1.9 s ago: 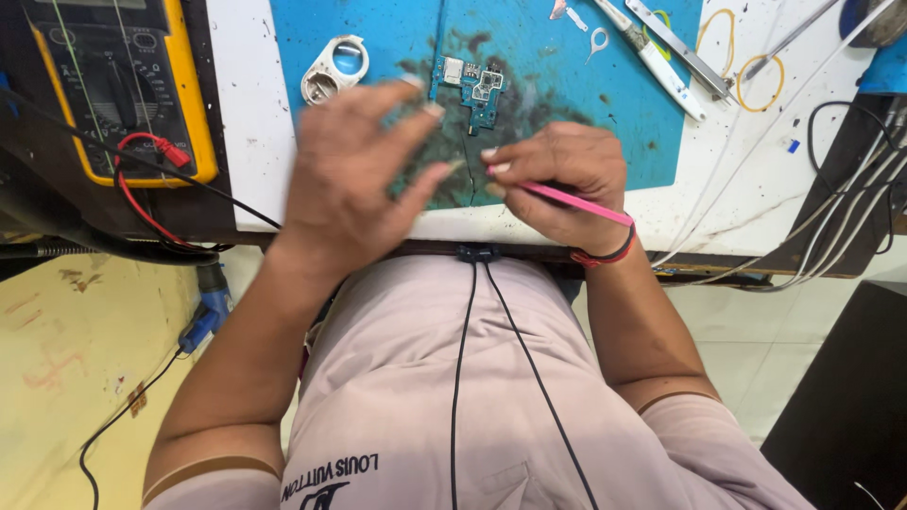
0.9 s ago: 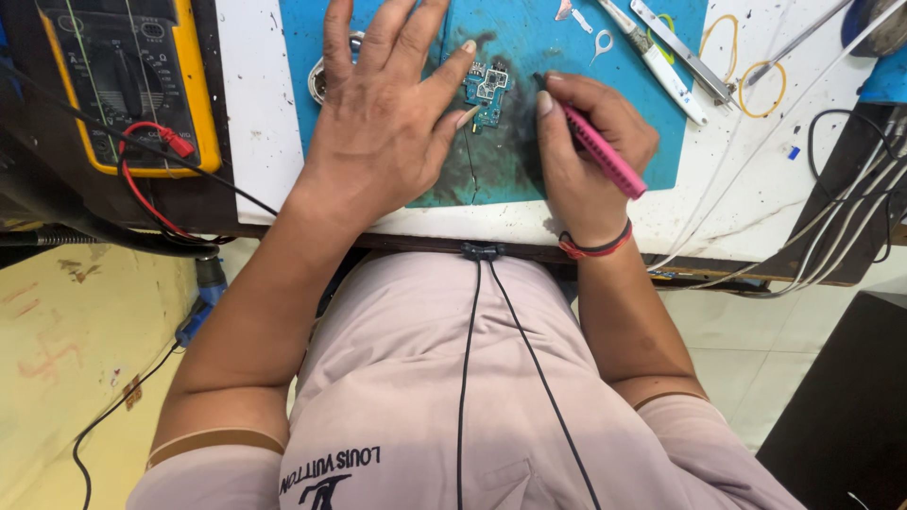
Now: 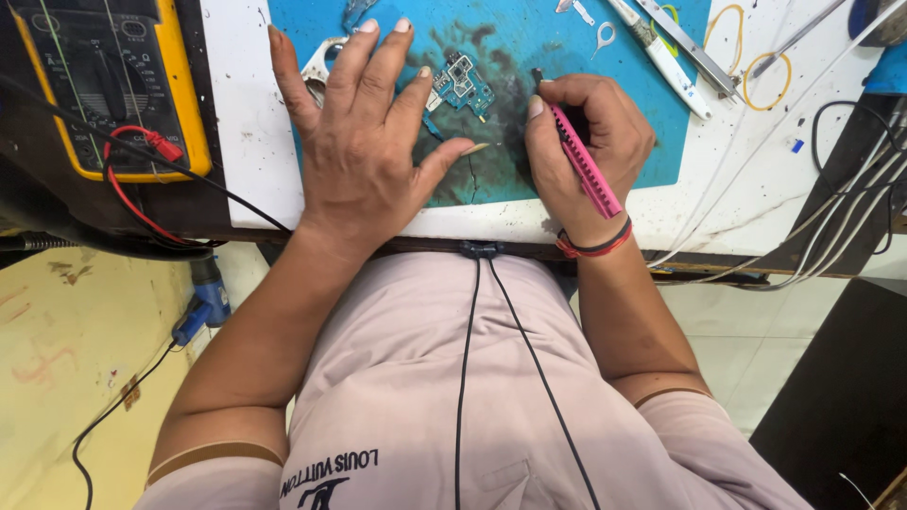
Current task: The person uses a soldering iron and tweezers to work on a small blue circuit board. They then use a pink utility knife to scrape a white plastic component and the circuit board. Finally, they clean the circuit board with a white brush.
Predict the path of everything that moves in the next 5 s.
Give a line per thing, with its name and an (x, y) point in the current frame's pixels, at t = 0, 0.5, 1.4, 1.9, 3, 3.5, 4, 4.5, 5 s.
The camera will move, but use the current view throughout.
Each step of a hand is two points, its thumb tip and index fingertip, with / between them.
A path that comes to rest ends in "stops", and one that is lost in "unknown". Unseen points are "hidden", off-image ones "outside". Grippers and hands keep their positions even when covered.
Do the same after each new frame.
pink utility knife: (578, 150) (580, 146) (569, 157) (567, 153) (560, 152) stops
left hand: (462, 153)/(420, 86) (468, 151)/(442, 103) (459, 150)/(441, 108) (466, 147)/(462, 111) (461, 144)/(463, 114) unknown
right hand: (541, 99)/(551, 92) (524, 106)/(537, 96) (518, 120)/(526, 119) (513, 112)/(525, 110) (508, 116)/(519, 110) stops

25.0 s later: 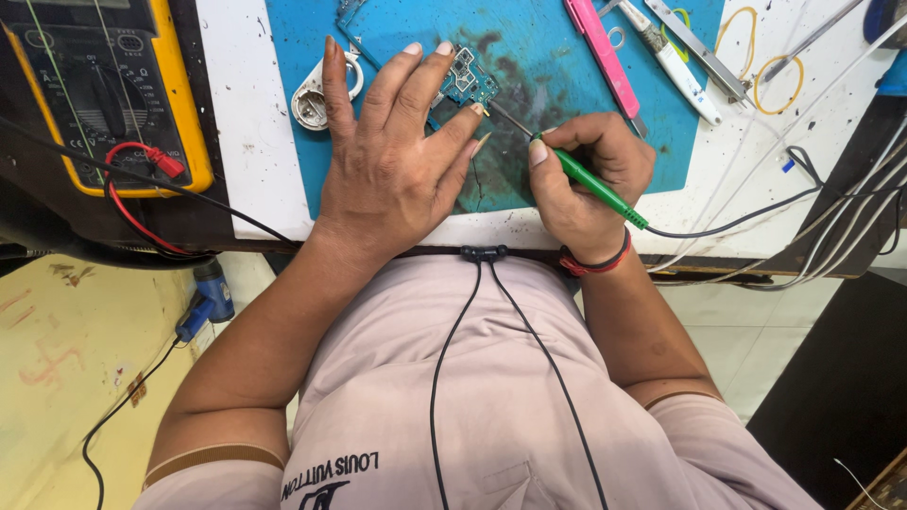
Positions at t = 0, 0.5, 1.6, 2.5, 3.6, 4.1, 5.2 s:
green soldering iron: (572, 167) (571, 168) (574, 166) (572, 167) (570, 168) (574, 167) (599, 156)
right hand: (540, 139)/(555, 142) (539, 141)/(554, 143) (540, 136)/(559, 137) (539, 138)/(554, 140) (539, 139)/(554, 141) (539, 138)/(555, 140) (562, 120)/(577, 121)

